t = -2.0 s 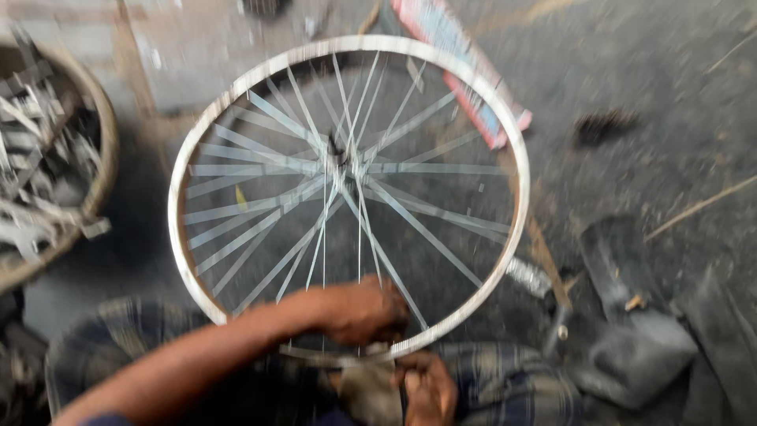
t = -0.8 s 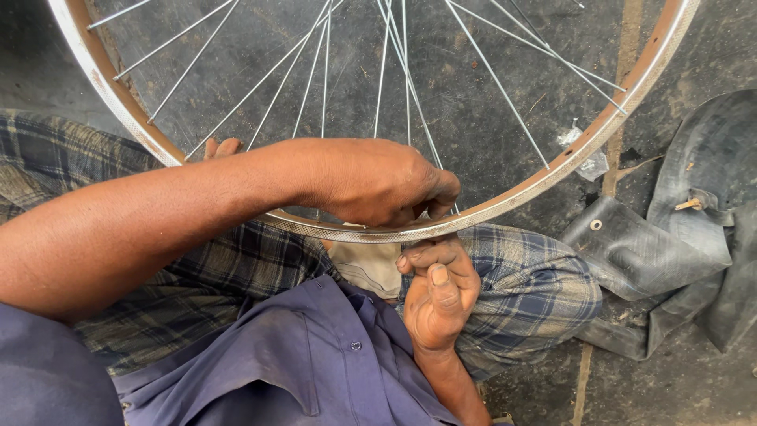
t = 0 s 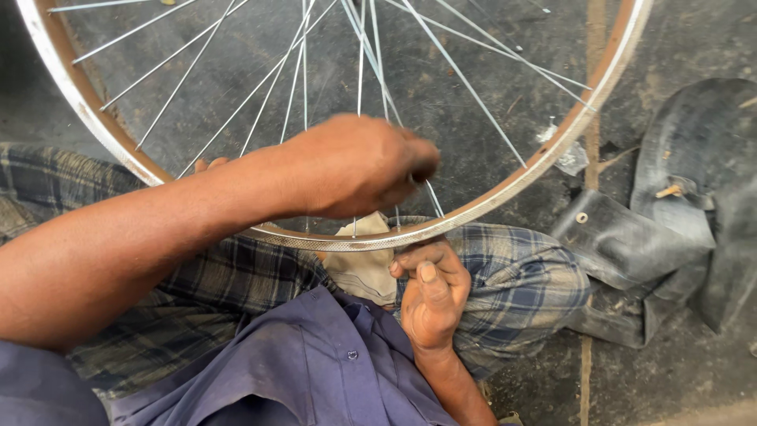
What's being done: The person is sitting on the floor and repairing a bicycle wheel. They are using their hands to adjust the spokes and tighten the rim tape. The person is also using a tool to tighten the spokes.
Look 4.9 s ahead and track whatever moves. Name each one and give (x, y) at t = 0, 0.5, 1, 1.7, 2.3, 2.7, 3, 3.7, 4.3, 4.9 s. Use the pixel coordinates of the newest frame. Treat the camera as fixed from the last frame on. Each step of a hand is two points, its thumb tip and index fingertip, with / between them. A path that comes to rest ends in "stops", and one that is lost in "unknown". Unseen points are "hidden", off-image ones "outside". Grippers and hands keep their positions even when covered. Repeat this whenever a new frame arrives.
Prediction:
silver spoked bicycle wheel: (337, 59) (313, 59) (287, 52) (291, 46) (273, 47) (282, 41) (293, 26) (288, 72) (309, 81) (306, 73)
left hand: (412, 188)/(421, 174) (411, 170)/(413, 150) (412, 160)/(400, 153) (413, 145)/(405, 146) (418, 143)/(401, 136) (418, 177)/(410, 173) (416, 181)/(412, 176) (423, 166)/(414, 168) (430, 172)/(423, 160) (423, 191)/(423, 164)
right hand: (429, 271)/(408, 265) (410, 265)/(392, 260) (380, 273)/(363, 258) (384, 268)/(367, 254) (374, 283)/(356, 254) (359, 283)/(353, 262) (546, 189)/(546, 192) (573, 110)/(577, 107) (471, 205)/(474, 195) (464, 211)/(472, 208)

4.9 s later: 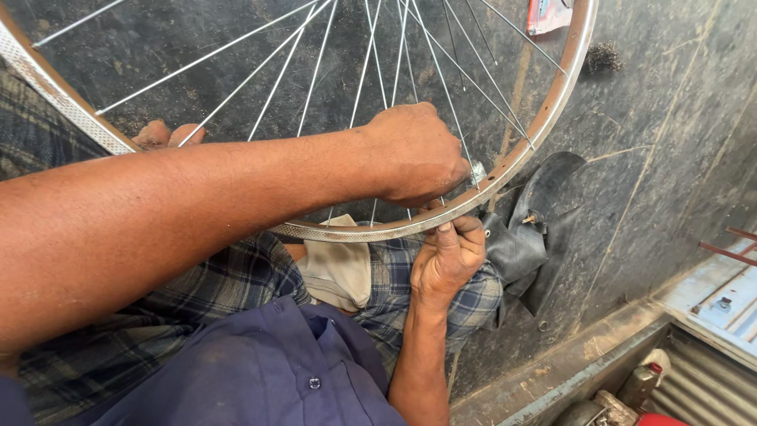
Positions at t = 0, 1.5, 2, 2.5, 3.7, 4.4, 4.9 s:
silver spoked bicycle wheel: (325, 65) (304, 71) (304, 73) (303, 59) (325, 58) (324, 48) (320, 38)
left hand: (418, 198)/(422, 175) (428, 189)/(427, 176) (428, 183)/(421, 171) (427, 176)/(417, 170) (428, 181)/(417, 175) (434, 179)/(422, 170) (428, 186)/(419, 178)
right hand: (444, 220)/(448, 219) (437, 210)/(440, 206) (435, 215)/(443, 204) (451, 203)/(451, 199) (437, 204)/(444, 190) (436, 202)/(443, 189) (432, 206)/(442, 200)

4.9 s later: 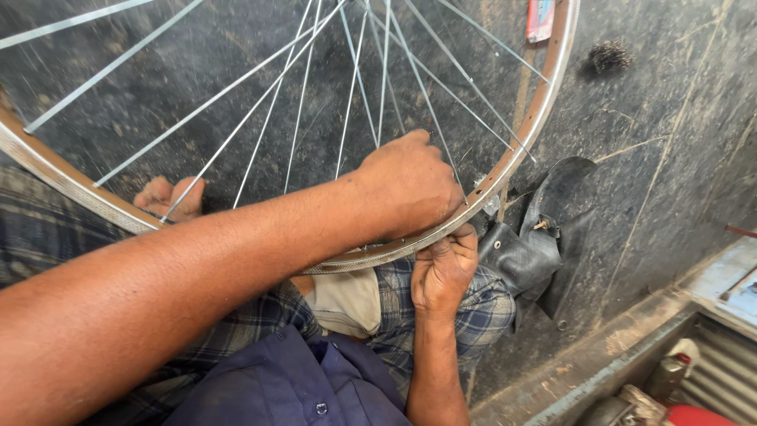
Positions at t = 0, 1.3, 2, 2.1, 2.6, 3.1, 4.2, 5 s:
silver spoked bicycle wheel: (307, 77) (340, 66) (353, 82) (362, 87) (346, 83) (344, 83) (354, 65) (386, 88)
left hand: (431, 216)/(422, 209) (420, 212)/(414, 195) (431, 228)/(428, 208) (440, 233)/(441, 208) (422, 215)/(415, 199) (429, 229)/(419, 211) (427, 219)/(422, 204) (447, 236)/(444, 213)
right hand: (438, 232)/(448, 224) (428, 232)/(427, 231) (440, 243)/(435, 240) (447, 248)/(443, 245) (439, 250)/(439, 253) (441, 251)/(439, 249) (443, 248)/(443, 244) (458, 258)/(457, 257)

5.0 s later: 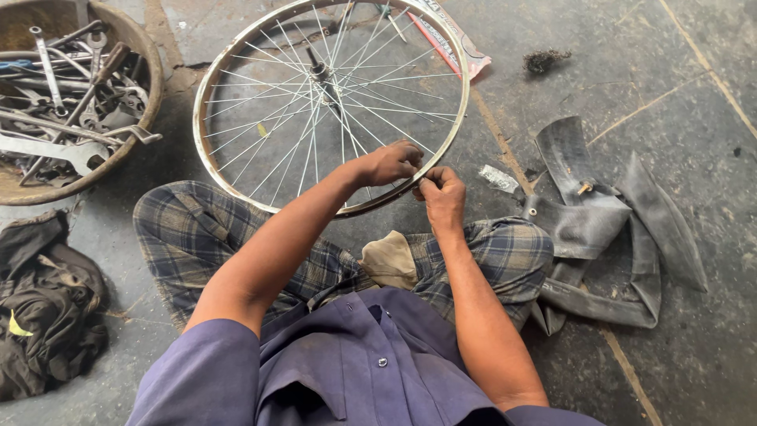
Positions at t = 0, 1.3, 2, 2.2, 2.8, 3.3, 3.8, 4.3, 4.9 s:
silver spoked bicycle wheel: (331, 104) (332, 105) (325, 108) (318, 104) (314, 110) (312, 104) (313, 103) (317, 104) (327, 104)
left hand: (418, 172)/(421, 164) (322, 216)/(324, 213) (336, 104)/(334, 116) (350, 98)/(354, 103) (342, 92)/(352, 97) (333, 103)/(336, 120) (351, 130)/(359, 136) (353, 147)/(348, 152) (364, 171)/(354, 167)
right hand: (423, 178)/(422, 178) (448, 168)/(460, 163) (428, 172)/(435, 159) (425, 171)/(432, 159) (419, 170)/(418, 170) (418, 168)/(419, 171) (418, 166)/(420, 168) (417, 162)/(411, 158) (438, 161)/(426, 157)

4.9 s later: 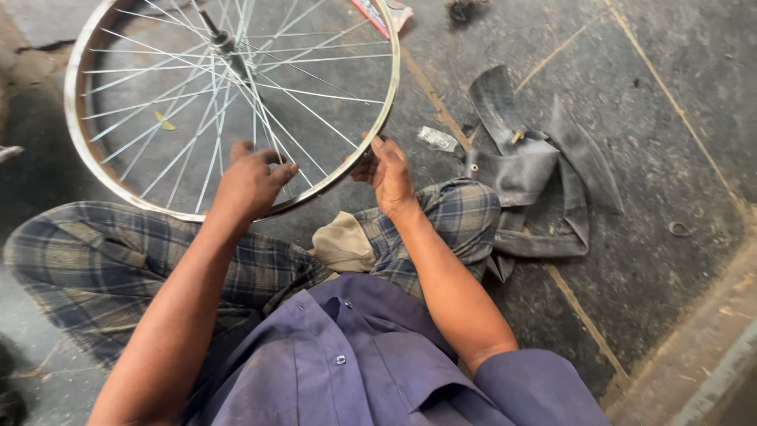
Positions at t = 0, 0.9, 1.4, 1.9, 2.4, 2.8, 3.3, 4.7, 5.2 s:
silver spoked bicycle wheel: (233, 89) (214, 101) (212, 101) (210, 105) (211, 106) (213, 106) (213, 107) (217, 124) (212, 120)
small clear bag of spoke nipples: (438, 140) (410, 132) (405, 135) (410, 143) (412, 144) (401, 146) (403, 145) (393, 156) (399, 157)
left hand: (297, 165)/(283, 160) (295, 164)/(289, 170) (295, 165)/(289, 171) (294, 166)/(288, 170) (294, 166)/(288, 170) (293, 167)/(289, 170) (293, 166)/(289, 171) (301, 174)/(283, 165) (299, 178)/(282, 180)
right hand: (378, 141)/(364, 136) (413, 143)/(415, 126) (406, 142)/(407, 128) (407, 137)/(404, 125) (407, 141)/(400, 129) (399, 153)/(402, 144) (396, 148)/(394, 132) (373, 134)/(375, 130) (376, 131)/(378, 127)

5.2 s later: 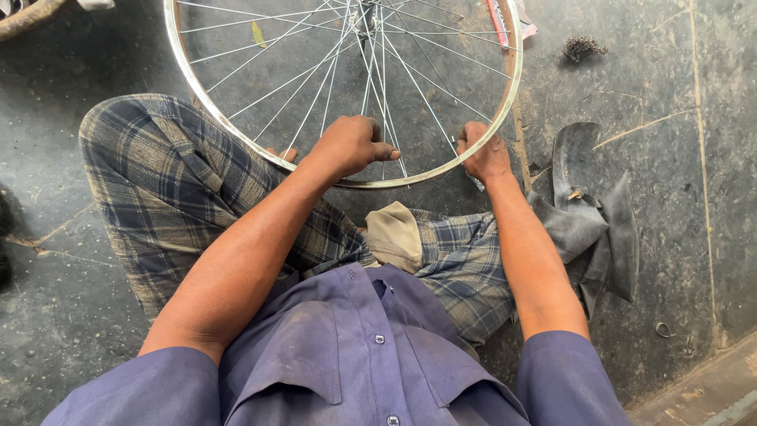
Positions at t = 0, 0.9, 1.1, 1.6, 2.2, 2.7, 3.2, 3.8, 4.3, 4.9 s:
silver spoked bicycle wheel: (343, 62) (333, 57) (335, 59) (347, 66) (348, 66) (350, 72) (356, 74) (362, 79) (369, 79) (354, 45)
small clear bag of spoke nipples: (472, 175) (487, 154) stops
left hand: (397, 157)/(374, 150) (407, 141)/(388, 145) (407, 142)/(388, 145) (418, 137)/(403, 136) (418, 132)/(402, 135) (418, 124)/(405, 129) (415, 124)/(402, 127) (413, 122)/(401, 123) (417, 128)/(403, 133) (425, 145)/(406, 140)
right hand: (463, 141)/(465, 139) (405, 212)/(405, 200) (404, 194)/(404, 188) (414, 176)/(416, 175) (413, 178)/(415, 174) (416, 177)/(419, 173) (414, 173)/(417, 168) (409, 173)/(413, 167) (410, 176)/(416, 172) (414, 197)/(417, 192)

